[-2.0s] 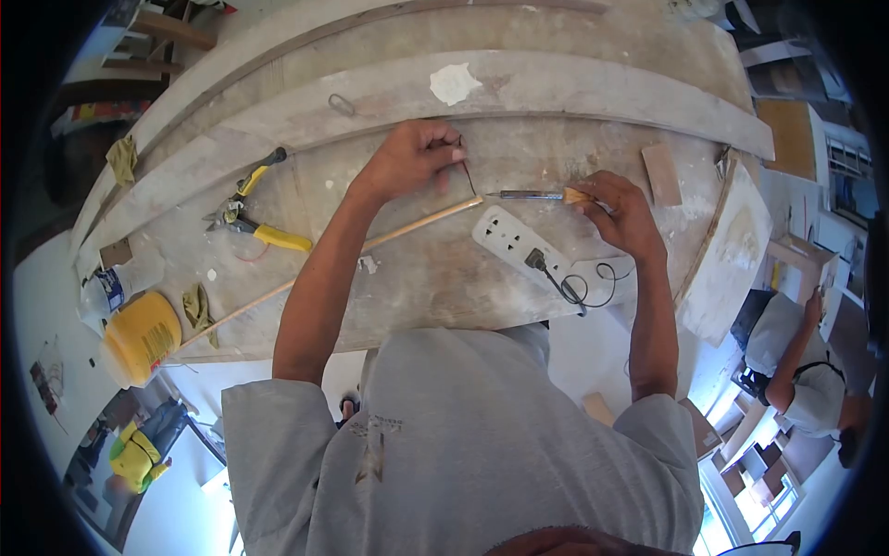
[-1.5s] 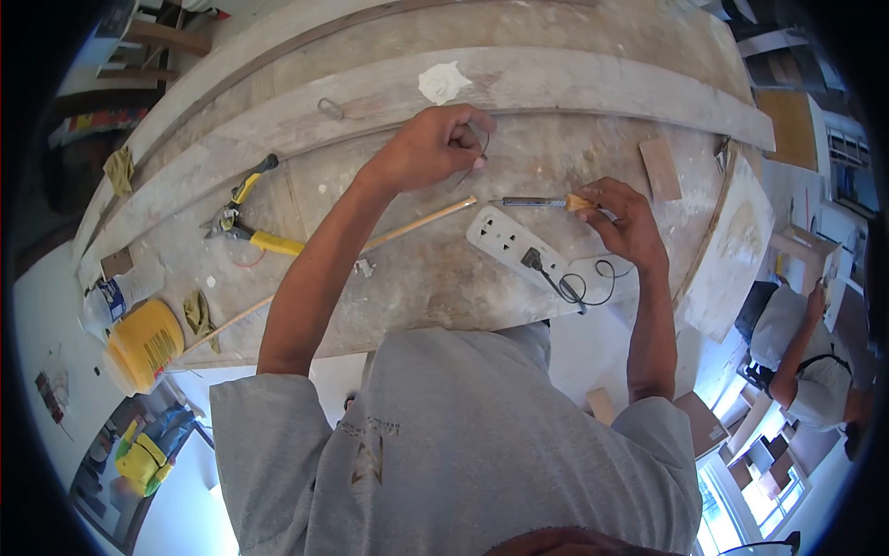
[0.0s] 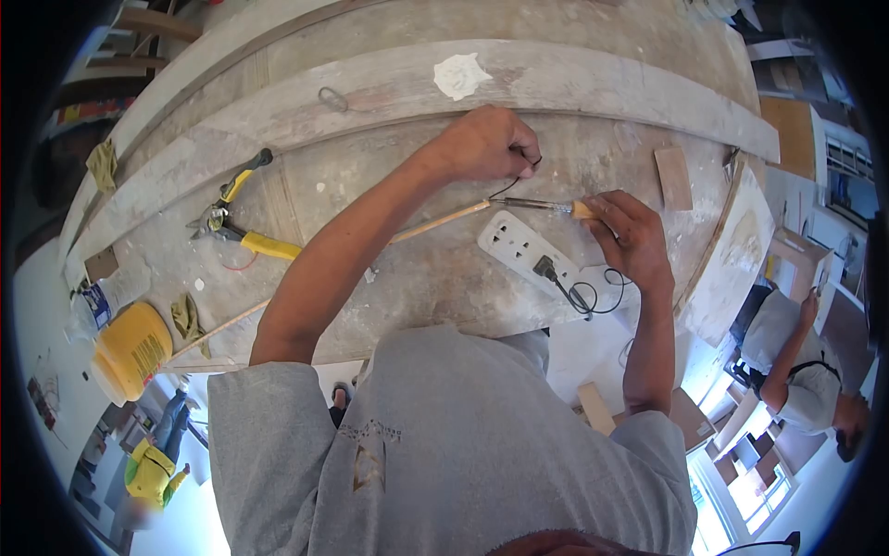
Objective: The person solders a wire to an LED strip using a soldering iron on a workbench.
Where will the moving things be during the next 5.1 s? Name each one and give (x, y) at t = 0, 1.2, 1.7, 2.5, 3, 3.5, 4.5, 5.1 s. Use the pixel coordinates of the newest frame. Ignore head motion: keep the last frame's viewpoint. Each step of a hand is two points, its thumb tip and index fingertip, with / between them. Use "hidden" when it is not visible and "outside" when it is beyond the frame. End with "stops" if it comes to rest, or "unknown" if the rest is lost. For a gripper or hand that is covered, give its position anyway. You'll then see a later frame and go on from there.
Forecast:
soldering iron with wooden handle: (578, 210) (575, 207) (575, 206) (710, 215) (671, 214) (625, 222) (700, 198) (696, 199)
short black wire: (518, 178) (517, 178) (517, 178) (384, 253) hidden hidden hidden hidden
small wooden block: (674, 179) (674, 179) (674, 179) (677, 180) (638, 179) (581, 194) (616, 195) (615, 188)
left hand: (525, 169)/(526, 162) (522, 170)/(525, 164) (523, 173)/(529, 165) (403, 251)/(405, 239) (401, 255)/(397, 238) (408, 263)/(400, 245) (646, 190)/(632, 177) (622, 184)/(613, 167)
right hand: (591, 220)/(590, 199) (588, 218)/(587, 197) (591, 216)/(587, 193) (694, 207)/(701, 212) (657, 213)/(668, 208) (607, 223)/(624, 207) (669, 202)/(663, 198) (654, 192)/(652, 199)

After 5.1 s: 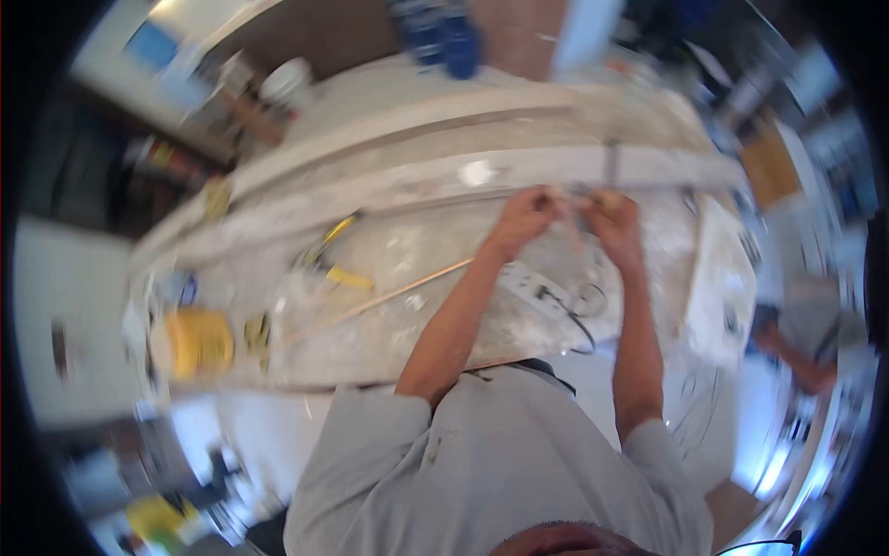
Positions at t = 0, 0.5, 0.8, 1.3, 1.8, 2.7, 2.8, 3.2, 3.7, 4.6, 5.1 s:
soldering iron with wooden handle: (610, 196) (456, 207) (414, 219) (402, 224) (352, 236) (294, 245) (331, 211) (523, 228) (700, 263) (646, 301) (643, 317)
short black wire: hidden hidden hidden hidden (316, 367) (301, 385) (300, 380) (298, 346) (332, 325) (434, 299) (380, 297)
small wooden block: (569, 217) (471, 222) (424, 226) (401, 234) (377, 243) (299, 279) stops
left hand: (562, 203)/(559, 199) (360, 318)/(367, 305) (328, 362)/(339, 357) (310, 358)/(318, 353) (312, 369)/(320, 364) (304, 381)/(303, 374) (303, 376)/(302, 369) (301, 341)/(302, 333) (338, 333)/(340, 317) (443, 298)/(443, 288) (381, 295)/(378, 289)
right hand: (580, 200)/(584, 208) (461, 215)/(466, 209) (422, 222)/(424, 215) (405, 231)/(398, 216) (350, 247)/(358, 239) (294, 258)/(303, 243) (328, 228)/(339, 213) (641, 169)/(657, 178) (697, 263)/(694, 267) (648, 307)/(637, 309) (641, 321)/(631, 315)

